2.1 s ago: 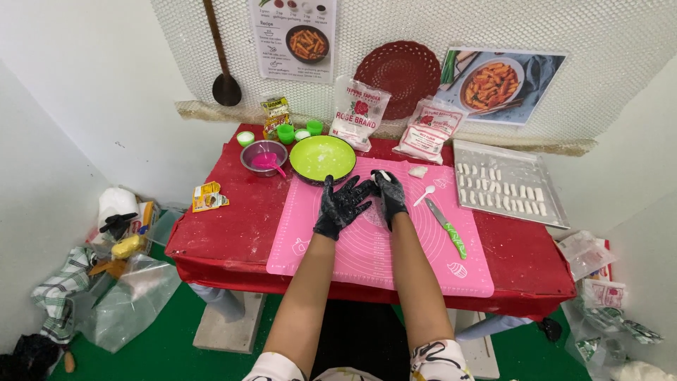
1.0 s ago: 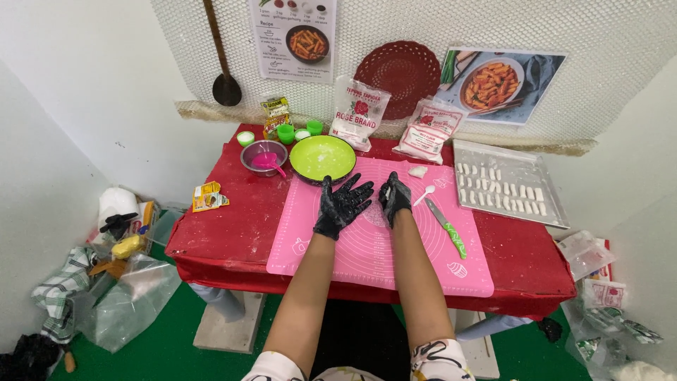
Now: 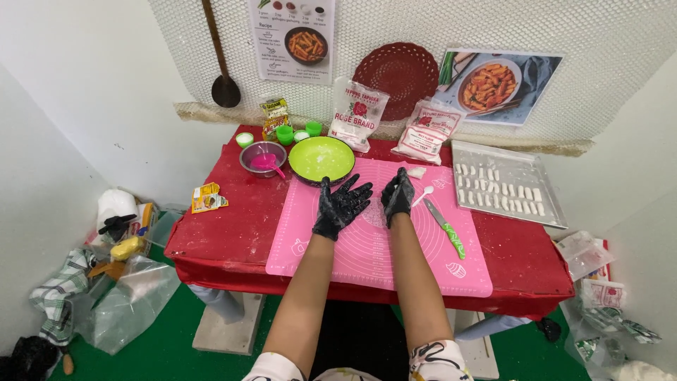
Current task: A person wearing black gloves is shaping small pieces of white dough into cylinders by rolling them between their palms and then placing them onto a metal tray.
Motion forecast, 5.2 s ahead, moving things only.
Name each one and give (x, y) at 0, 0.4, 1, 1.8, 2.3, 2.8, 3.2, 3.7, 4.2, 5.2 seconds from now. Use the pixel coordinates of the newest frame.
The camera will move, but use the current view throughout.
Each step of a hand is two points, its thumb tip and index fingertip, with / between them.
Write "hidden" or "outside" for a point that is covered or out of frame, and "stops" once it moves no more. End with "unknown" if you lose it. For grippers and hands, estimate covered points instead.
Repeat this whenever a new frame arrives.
right hand: (400, 166)/(399, 183) (398, 165)/(397, 184) (398, 168)/(394, 179) (405, 166)/(394, 174) (396, 171)/(390, 167) (386, 173)/(384, 161) (403, 167)/(391, 182) (410, 168)/(400, 187) (404, 170)/(394, 182) (394, 171)/(385, 172)

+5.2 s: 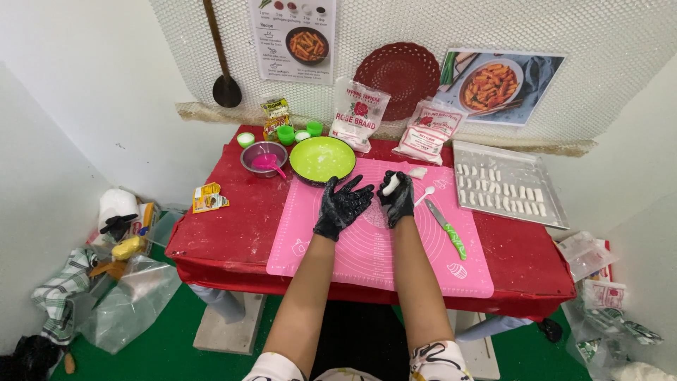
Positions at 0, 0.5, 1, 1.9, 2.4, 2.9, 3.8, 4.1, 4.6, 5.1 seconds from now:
white dough piece: (390, 185) (389, 186) (390, 186) (385, 186) (382, 186) (376, 188) (379, 197) (378, 205) (376, 212) (379, 216)
left hand: (335, 175)/(362, 174) (335, 175)/(362, 174) (335, 175)/(362, 175) (335, 175)/(361, 175) (335, 175)/(360, 173) (340, 176)/(358, 173) (375, 195)/(370, 190) (370, 192)/(369, 187) (363, 185)/(365, 195) (363, 186)/(367, 193)
right hand: (397, 171)/(387, 172) (393, 174)/(390, 175) (396, 174)/(386, 174) (402, 163)/(400, 186) (391, 171)/(381, 173) (377, 171)/(369, 179) (396, 176)/(389, 171) (399, 169)/(385, 174) (369, 209)/(372, 190) (369, 215)/(380, 189)

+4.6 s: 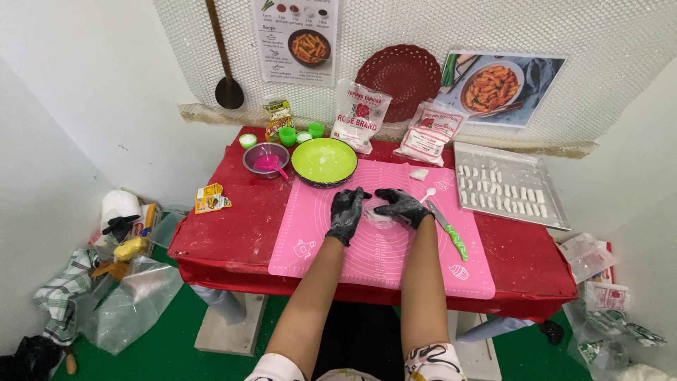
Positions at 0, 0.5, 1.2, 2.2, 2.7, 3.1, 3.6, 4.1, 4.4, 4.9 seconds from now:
white dough piece: (377, 214) (380, 218) (383, 219) (384, 222) (384, 222) (384, 222) (385, 221) (386, 222) stops
green-handled knife: (449, 230) (449, 230) (441, 220) (391, 235) (388, 234) stops
left hand: (364, 187)/(366, 196) (364, 188)/(368, 194) (386, 229)/(385, 209) (366, 201)/(378, 199) (368, 206)/(385, 207) (370, 209)/(383, 206) (378, 223)/(380, 204) (380, 228)/(377, 198) stops
right hand: (370, 211)/(373, 192) (370, 216)/(381, 190) (440, 221)/(448, 211) (387, 247)/(392, 239) (384, 248)/(391, 239) stops

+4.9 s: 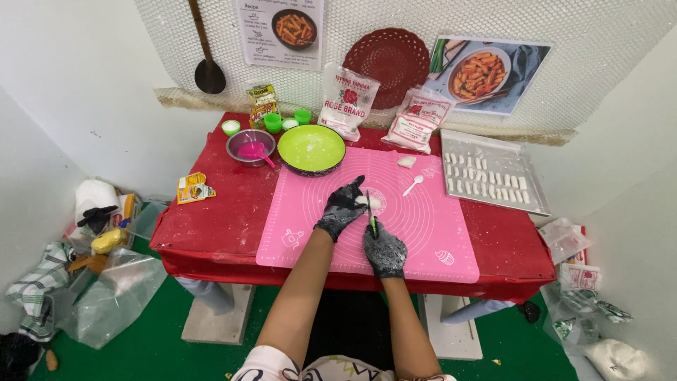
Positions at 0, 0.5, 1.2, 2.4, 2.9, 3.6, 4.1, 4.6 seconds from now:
small white dough wedge: (361, 199) (360, 197) (356, 190) (327, 151) stops
green-handled knife: (371, 217) (372, 216) (373, 218) (378, 203) (420, 187) (407, 170) stops
left hand: (365, 204)/(362, 178) (364, 206)/(362, 178) (362, 192)/(351, 169) (322, 142)/(327, 126) (362, 190)/(364, 169) (356, 194)/(356, 173) stops
right hand: (367, 226)/(372, 221) (367, 227)/(372, 221) (368, 227)/(372, 222) (371, 224)/(375, 218) (418, 208)/(425, 205) (401, 195)/(403, 188) (367, 202)/(366, 191) (375, 176)/(374, 176)

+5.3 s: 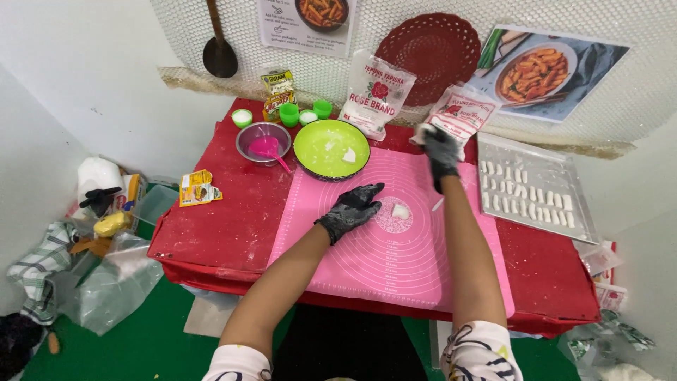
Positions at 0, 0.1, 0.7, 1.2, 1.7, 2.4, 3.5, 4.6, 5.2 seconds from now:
white dough piece: (400, 212) (400, 212) (400, 212) (398, 215) (400, 216) hidden (404, 193) (396, 193) (396, 192)
white dough lump: (422, 133) (378, 132) (325, 159) stops
right hand: (419, 135)/(426, 132) (377, 134)/(381, 127) (356, 142)/(356, 140) (388, 215)/(410, 206) (391, 221)/(414, 204) (373, 188)/(384, 166) (395, 204)/(396, 189) (403, 198)/(397, 190) (404, 196)/(397, 190)

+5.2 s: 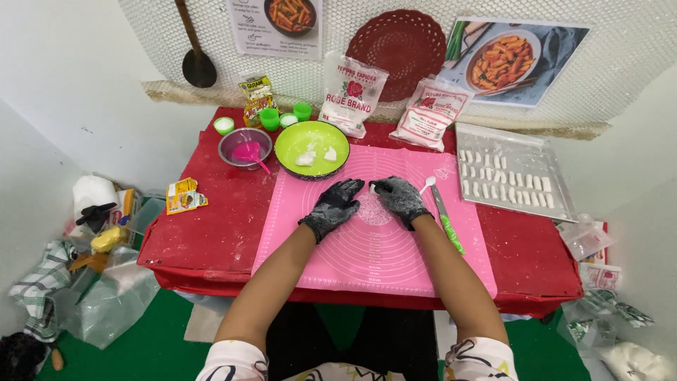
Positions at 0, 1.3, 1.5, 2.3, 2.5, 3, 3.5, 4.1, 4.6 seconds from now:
left hand: (356, 204)/(360, 184) (359, 200)/(351, 173) (354, 196)/(350, 171) (354, 192)/(351, 172) (351, 186)/(347, 164) (355, 182)/(345, 162) (356, 186)/(345, 156) (356, 191)/(353, 171) (359, 192)/(353, 168)
right hand: (378, 190)/(372, 185) (354, 159)/(370, 142) (350, 162)/(363, 146) (347, 171)/(356, 149) (350, 185)/(353, 157) (353, 210)/(355, 181) (356, 155)/(371, 136) (350, 189)/(349, 160) (350, 208)/(354, 177)

